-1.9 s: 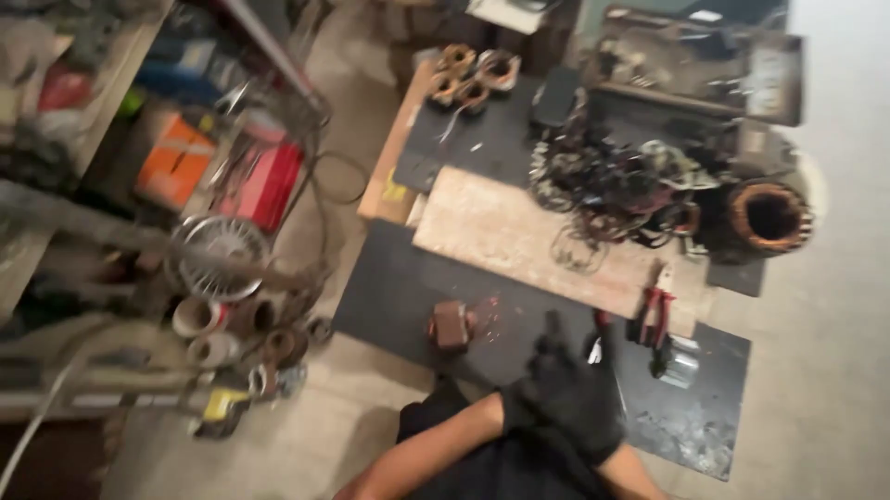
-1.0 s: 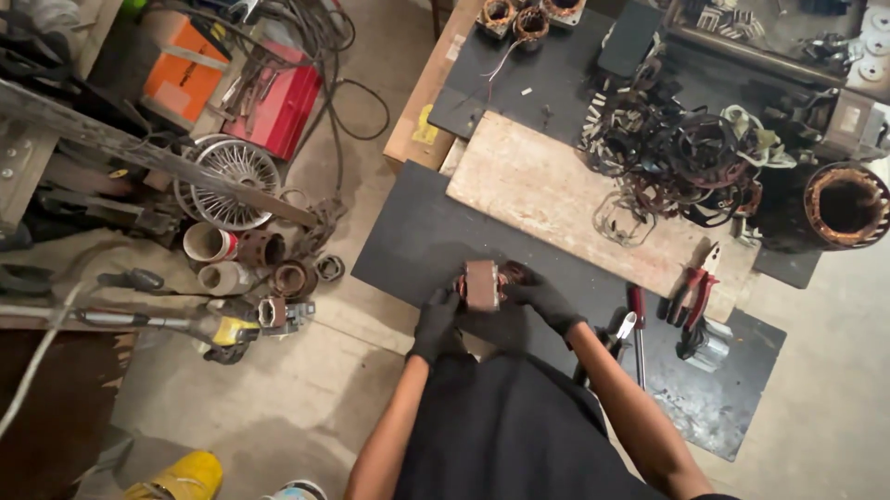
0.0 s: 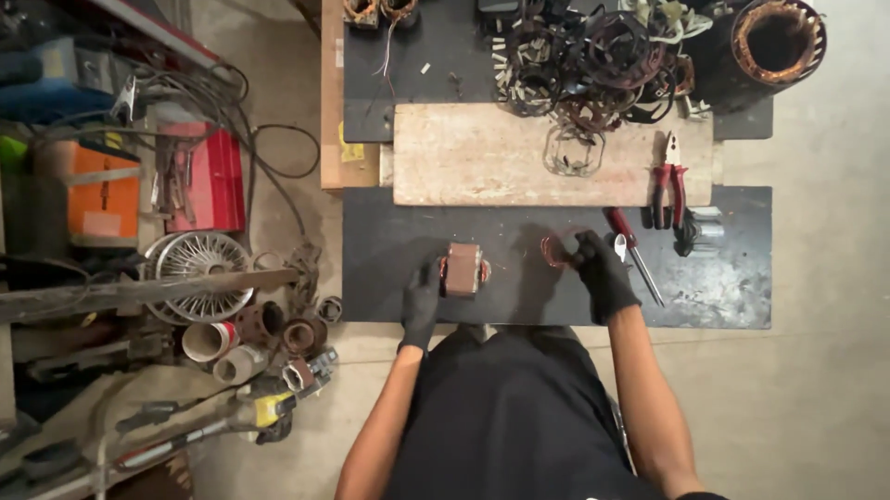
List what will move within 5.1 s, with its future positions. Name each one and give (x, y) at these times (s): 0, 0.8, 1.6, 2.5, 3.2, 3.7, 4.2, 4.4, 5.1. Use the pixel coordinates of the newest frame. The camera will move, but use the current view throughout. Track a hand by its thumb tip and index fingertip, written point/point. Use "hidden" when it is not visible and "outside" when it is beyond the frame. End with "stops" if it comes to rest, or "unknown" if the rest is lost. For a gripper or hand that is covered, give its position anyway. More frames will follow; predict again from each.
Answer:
loose coil of thin copper wire: (555, 250) (549, 257) (556, 257) (569, 287) (537, 251) (542, 259) (561, 285) (563, 278) (555, 275)
left hand: (430, 272)/(437, 256) (388, 292)/(383, 289) (420, 264)/(438, 252) (439, 271)/(434, 275) (426, 251)/(427, 256) (424, 265)/(423, 261) (442, 278)/(443, 277) (442, 265)/(439, 266) (431, 266)/(430, 262)
right hand: (558, 244)/(555, 249) (702, 273)/(686, 248) (493, 258)/(492, 251) (488, 270)/(495, 259) (468, 262)/(471, 255) (478, 262)/(479, 255) (472, 270)/(482, 257) (477, 266)/(481, 260) (467, 267)/(472, 259)

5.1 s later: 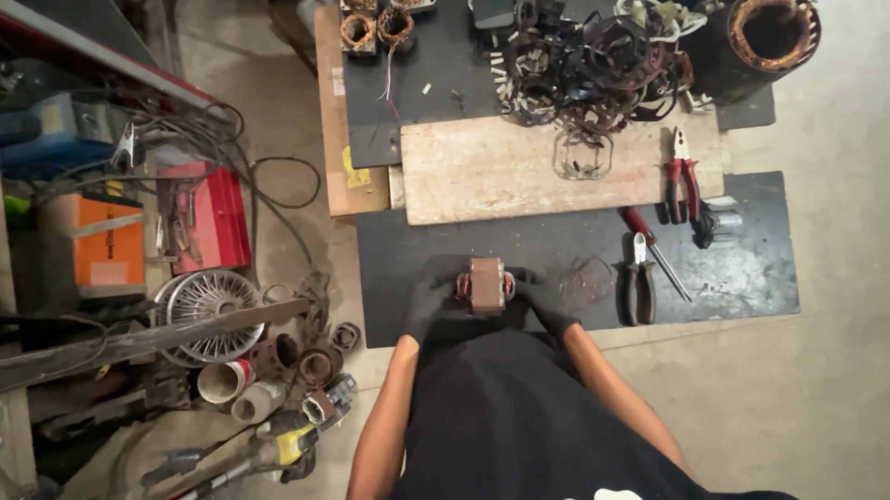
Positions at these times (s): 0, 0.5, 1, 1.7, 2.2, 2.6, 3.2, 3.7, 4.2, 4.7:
loose coil of thin copper wire: (585, 281) (604, 298) (584, 278) (588, 281) (595, 297) (593, 290) (594, 284) (582, 284) (591, 280) (600, 329)
left hand: (462, 284)/(459, 279) (466, 288)/(466, 287) (440, 275)/(459, 272) (462, 284)/(464, 274) (466, 287)/(470, 281) (470, 296)/(475, 284) (455, 285)/(459, 278) (465, 278)/(455, 281) (469, 281)/(465, 274) (472, 273)/(470, 273)
right hand: (500, 281)/(502, 272) (517, 284)/(521, 270) (500, 281)/(499, 273) (511, 279)/(507, 271) (514, 283)/(515, 267) (509, 280)/(509, 267) (506, 276)/(505, 274) (499, 282)/(498, 276) (505, 273)/(501, 265) (515, 294)/(521, 280)

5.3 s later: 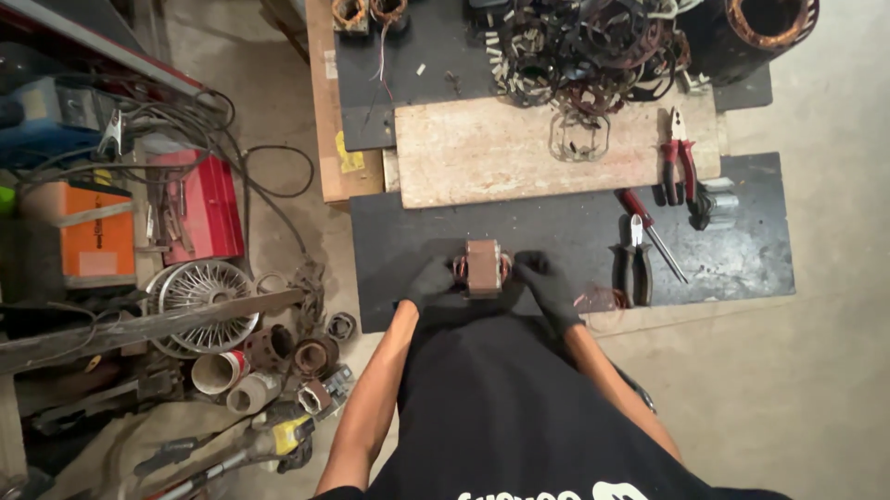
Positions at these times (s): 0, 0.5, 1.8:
loose coil of thin copper wire: (599, 304) (589, 291) (600, 281)
left hand: (466, 252)/(466, 267) (452, 262)/(446, 265) (453, 268)/(450, 261)
right hand: (512, 268)/(518, 262) (499, 271)/(497, 261) (510, 263)/(509, 255)

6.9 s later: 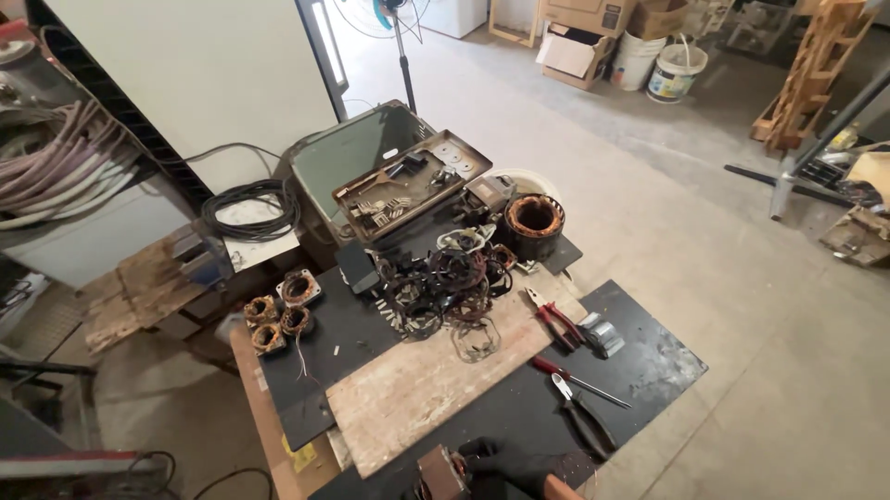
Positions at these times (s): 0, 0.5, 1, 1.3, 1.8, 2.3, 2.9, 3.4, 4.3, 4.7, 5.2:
loose coil of thin copper wire: (573, 469) (563, 468) (557, 454) (553, 446) (555, 454) (550, 444) (562, 454) (572, 463) outside outside (570, 499)
right hand: (467, 463)/(460, 454) (453, 468)/(452, 469) (466, 483)/(452, 485) (469, 466)/(455, 472) (461, 468)/(458, 462) (451, 470)/(447, 461) (460, 455)/(453, 447) (461, 454)/(461, 436) (452, 463)/(454, 456) (449, 462)/(444, 457) (462, 452)/(455, 441)

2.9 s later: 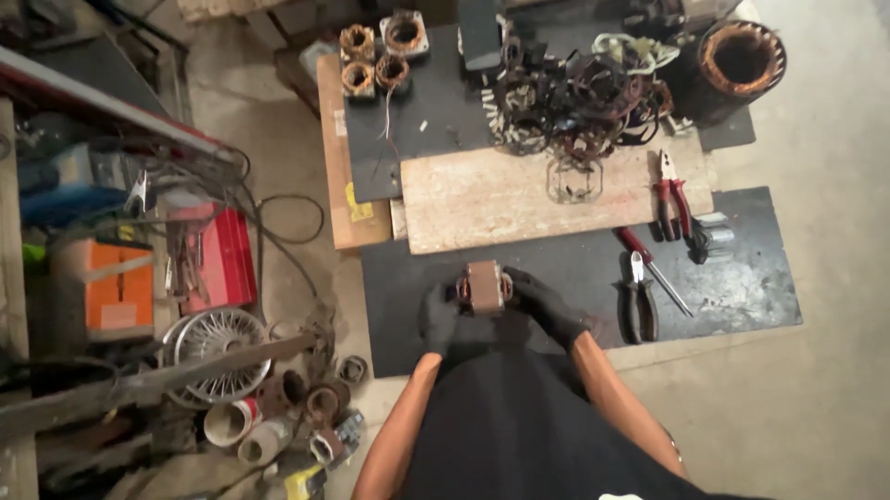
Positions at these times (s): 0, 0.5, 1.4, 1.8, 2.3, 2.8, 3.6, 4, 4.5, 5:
loose coil of thin copper wire: (605, 322) (610, 333) (578, 354) (564, 364) (591, 358) (622, 352) (564, 336) (559, 346) (567, 358) (575, 337)

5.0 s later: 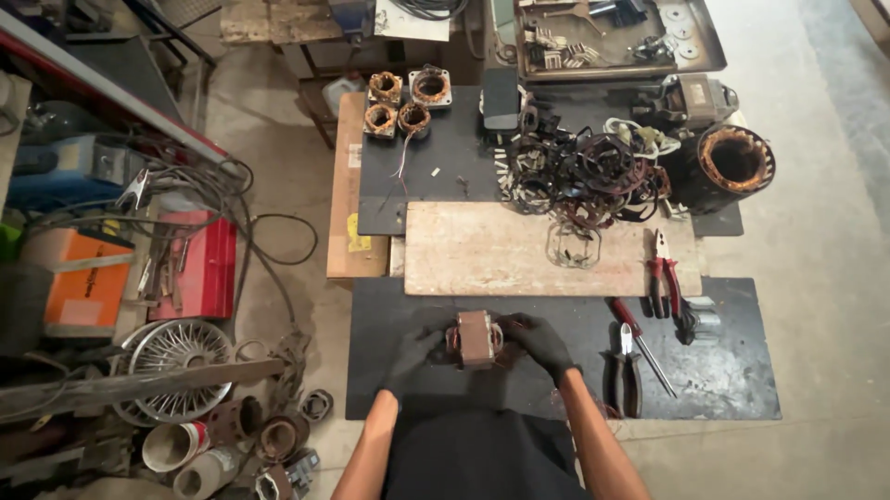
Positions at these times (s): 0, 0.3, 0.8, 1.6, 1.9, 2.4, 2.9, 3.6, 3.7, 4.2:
loose coil of thin copper wire: (559, 400) (553, 402) (543, 405) (556, 409) (591, 429) (561, 408) (551, 391) (557, 409) (560, 413) (548, 404)
left hand: (448, 327)/(440, 327) (454, 330)/(449, 332) (446, 332)/(441, 328) (443, 334)/(449, 327) (448, 328)/(452, 321) (439, 342)/(434, 338) (459, 332)/(446, 333) (418, 329)/(412, 328) (423, 333)/(417, 333) (452, 331)/(446, 333)
right hand: (498, 326)/(496, 318) (495, 317)/(492, 317) (494, 325)/(486, 316) (516, 325)/(511, 322) (500, 332)/(502, 316) (502, 328)/(500, 317) (486, 326)/(487, 312) (488, 328)/(492, 315) (490, 330)/(493, 318) (478, 325)/(479, 316)

